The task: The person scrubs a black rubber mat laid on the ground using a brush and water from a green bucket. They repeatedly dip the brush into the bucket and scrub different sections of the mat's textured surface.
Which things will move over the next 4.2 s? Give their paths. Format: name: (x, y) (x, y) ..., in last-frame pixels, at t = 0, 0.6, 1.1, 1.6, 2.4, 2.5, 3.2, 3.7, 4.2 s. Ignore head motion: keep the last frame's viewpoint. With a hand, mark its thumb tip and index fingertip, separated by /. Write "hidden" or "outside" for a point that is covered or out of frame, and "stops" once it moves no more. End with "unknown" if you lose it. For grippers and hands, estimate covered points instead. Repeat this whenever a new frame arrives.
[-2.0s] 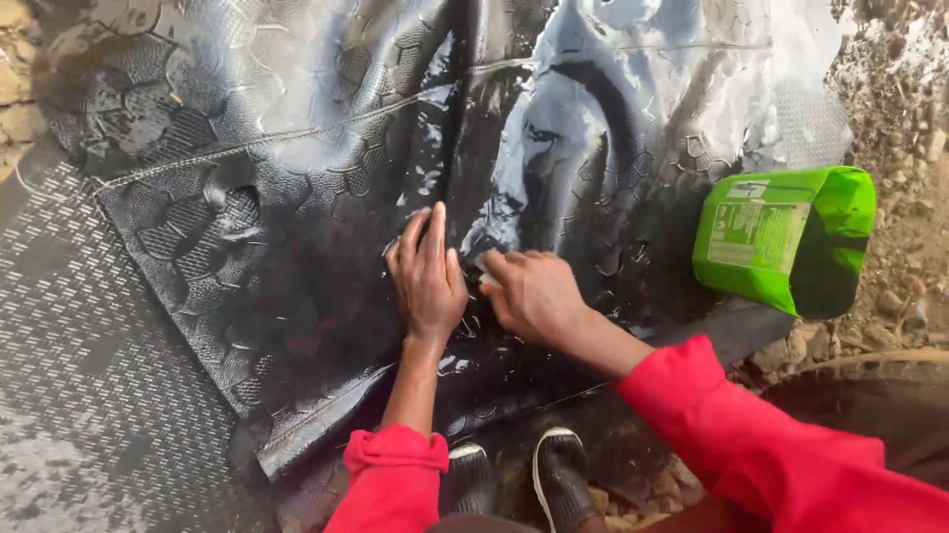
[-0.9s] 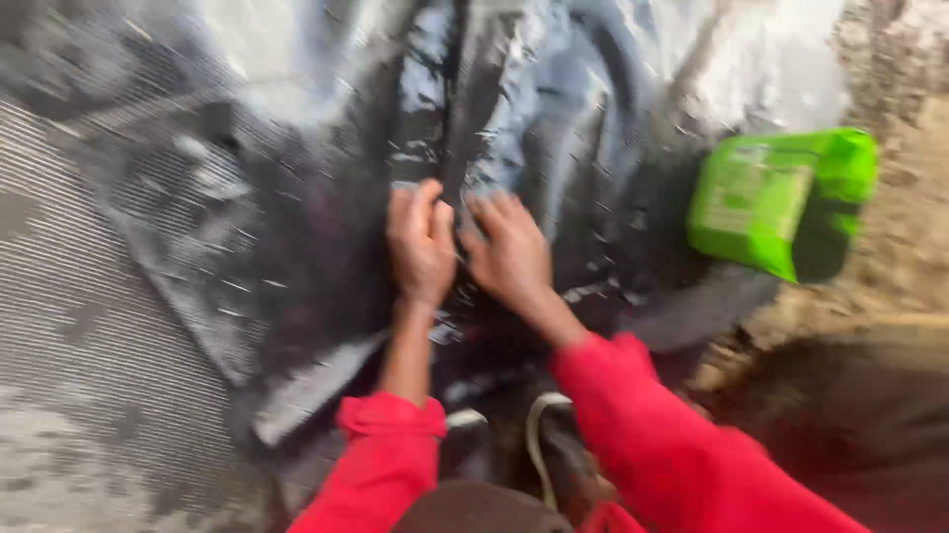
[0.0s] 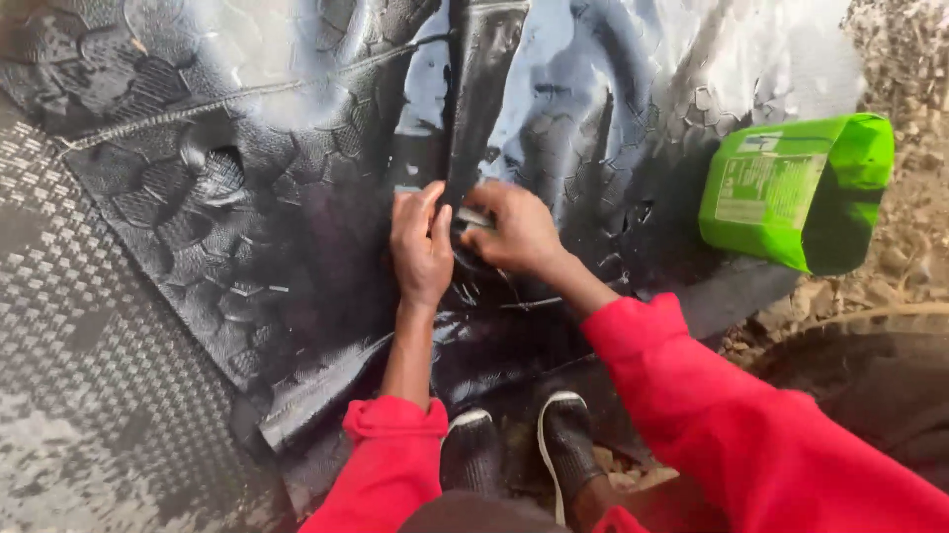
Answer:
small black and white scrub brush with pink bristles: (474, 221) (507, 291) (477, 199) (447, 197) (387, 194) (404, 194) (416, 163) (423, 143) (462, 151)
left hand: (445, 201)/(443, 179) (444, 197)/(442, 180) (439, 197)/(438, 178) (451, 199)/(436, 164) (428, 247)/(434, 219) (392, 284)/(398, 266) (279, 203)/(261, 135) (273, 199)/(256, 129) (342, 133)/(300, 65)
right hand: (463, 238)/(466, 213) (491, 286)/(507, 261) (471, 220)/(495, 200) (535, 37)/outside (391, 211)/(402, 151) (391, 221)/(392, 167) (420, 114)/(387, 23) (419, 183)/(412, 111) (446, 162)/(463, 106)

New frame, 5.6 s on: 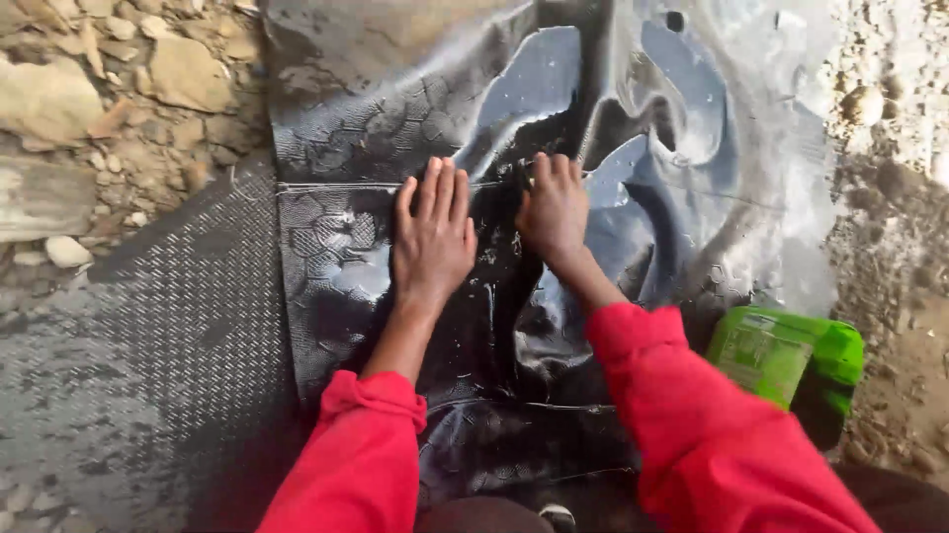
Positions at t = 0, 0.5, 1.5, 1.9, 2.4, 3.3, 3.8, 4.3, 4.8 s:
small black and white scrub brush with pink bristles: (534, 175) (548, 146) (501, 248) (482, 291) hidden hidden hidden hidden hidden
left hand: (464, 215)/(456, 169) (470, 212)/(462, 166) (468, 214)/(461, 168) (467, 210)/(462, 164) (467, 204)/(462, 165) (447, 213)/(460, 175) (453, 202)/(448, 177) (450, 198)/(447, 174) (469, 210)/(464, 184)
right hand: (520, 189)/(533, 156) (536, 191)/(537, 148) (512, 232)/(518, 186) (472, 305)/(482, 276) (502, 236)/(518, 210) (525, 63)/(518, 35) (474, 141)/(478, 95) (493, 242)/(514, 206) (455, 355)/(469, 317)

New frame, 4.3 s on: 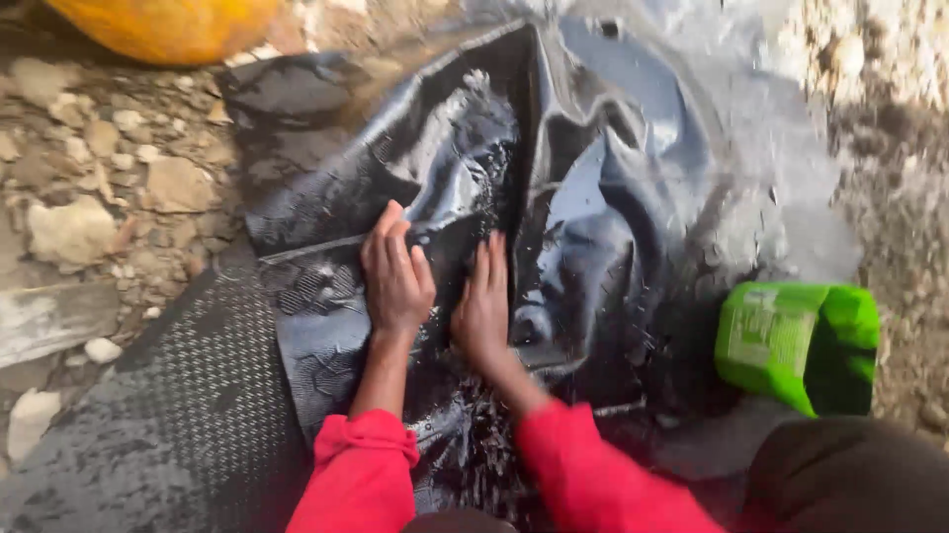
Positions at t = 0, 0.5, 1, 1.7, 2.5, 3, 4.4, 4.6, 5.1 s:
small black and white scrub brush with pink bristles: hidden hidden hidden (647, 447) (578, 474) (614, 419) hidden hidden (588, 472)
left hand: (414, 254)/(409, 233) (434, 261)/(428, 238) (436, 296)/(429, 236) (432, 301)/(432, 244) (439, 304)/(435, 248) (428, 313)/(422, 251) (423, 313)/(411, 252) (427, 308)/(426, 250) (428, 307)/(419, 249)
right hand: (474, 282)/(484, 245) (451, 397)/(457, 359) (428, 470)/(406, 424) (631, 450)/(656, 423) (581, 467)/(588, 459) (611, 405)/(614, 408) (607, 399)/(610, 402) (595, 425)/(599, 422) (588, 451)/(590, 456)

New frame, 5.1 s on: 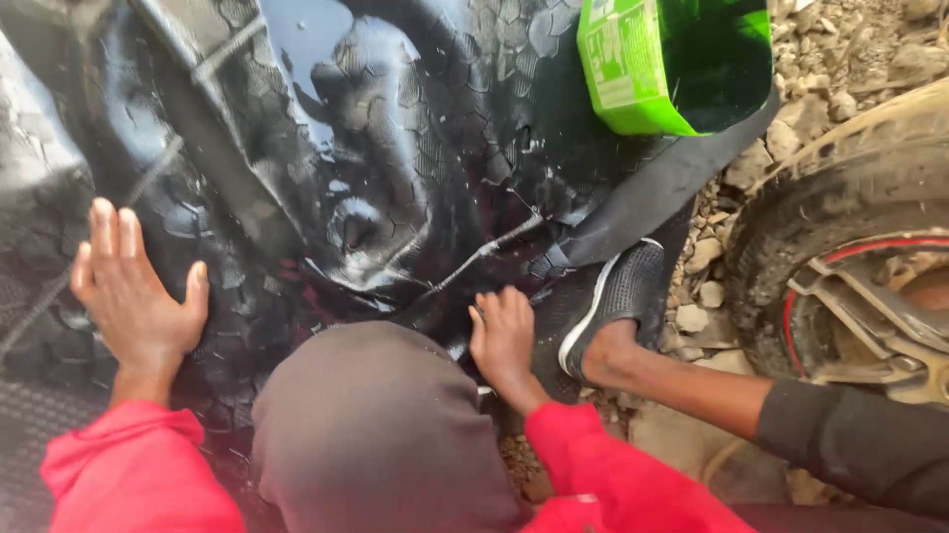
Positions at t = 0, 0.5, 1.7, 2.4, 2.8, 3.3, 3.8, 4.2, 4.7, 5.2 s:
small black and white scrub brush with pink bristles: (483, 311) (489, 302) hidden (517, 208) (505, 249) (493, 194) (457, 136) (479, 240) hidden hidden
right hand: (475, 292)/(481, 294) (477, 298)/(487, 282) (492, 248)/(502, 238) (506, 226)/(514, 214) (492, 242)/(509, 233) (474, 193)/(491, 188) (437, 147)/(458, 132) (472, 227)/(484, 209) (628, 29)/(634, 31) (634, 43)/(637, 7)

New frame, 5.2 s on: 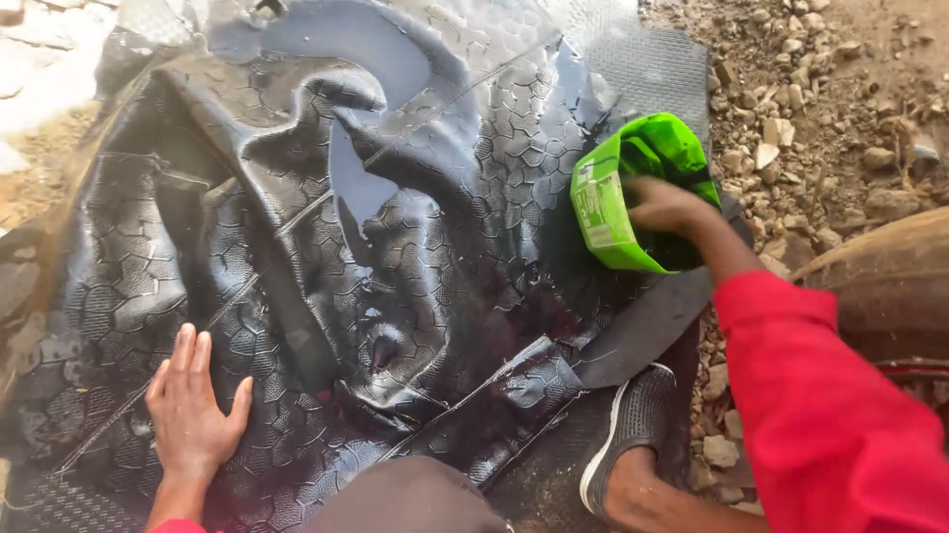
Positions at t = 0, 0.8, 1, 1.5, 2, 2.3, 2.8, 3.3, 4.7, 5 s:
small black and white scrub brush with pink bristles: hidden (461, 335) (424, 323) (382, 37) outside outside (243, 4) (381, 15) outside (453, 7)
left hand: (243, 383)/(198, 336) (341, 332)/(327, 320) (336, 356)/(328, 343) (239, 210)/(197, 173) (227, 204)/(194, 181) (246, 218)/(208, 189) (229, 216)/(196, 191) (228, 211)/(197, 189) (234, 217)/(201, 192) (238, 219)/(205, 194)
right hand: (608, 206)/(609, 181) (452, 347)/(450, 300) (414, 341)/(418, 296) (385, 60)/(389, 24) outside outside outside outside outside outside

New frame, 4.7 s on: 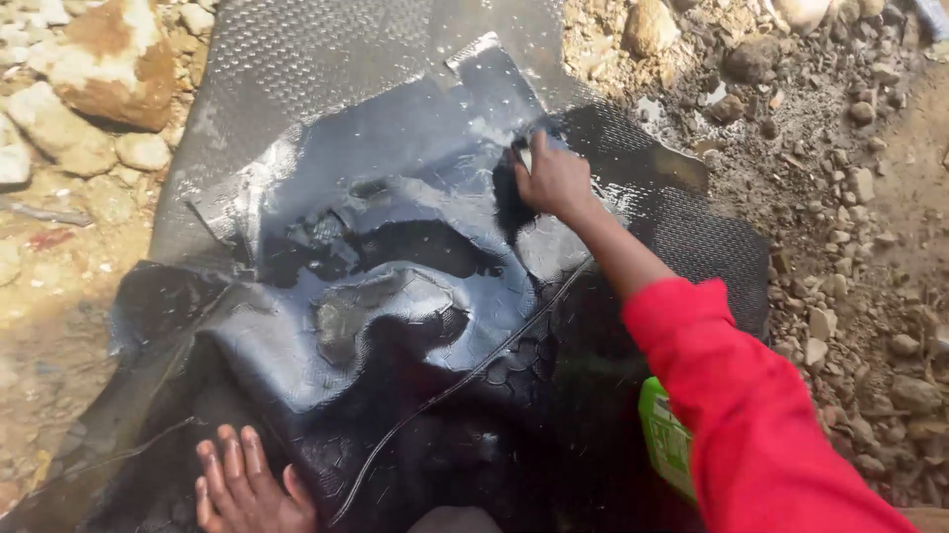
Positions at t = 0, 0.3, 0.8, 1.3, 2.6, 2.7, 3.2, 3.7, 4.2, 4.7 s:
small black and white scrub brush with pink bristles: (523, 158) (521, 175) (491, 331) (431, 429) (424, 529) (427, 524) (433, 513) outside outside (276, 515)
left hand: (286, 471)/(243, 432) (287, 464)/(244, 426) (292, 452)/(252, 417) (305, 445)/(261, 430) outside (339, 512)/(314, 485) outside outside outside outside
right hand: (517, 154)/(542, 126) (514, 168)/(540, 136) (482, 332)/(509, 301) (429, 443)/(436, 405) outside/(436, 509) outside/(436, 508) outside/(443, 499) outside outside (328, 513)/(297, 509)

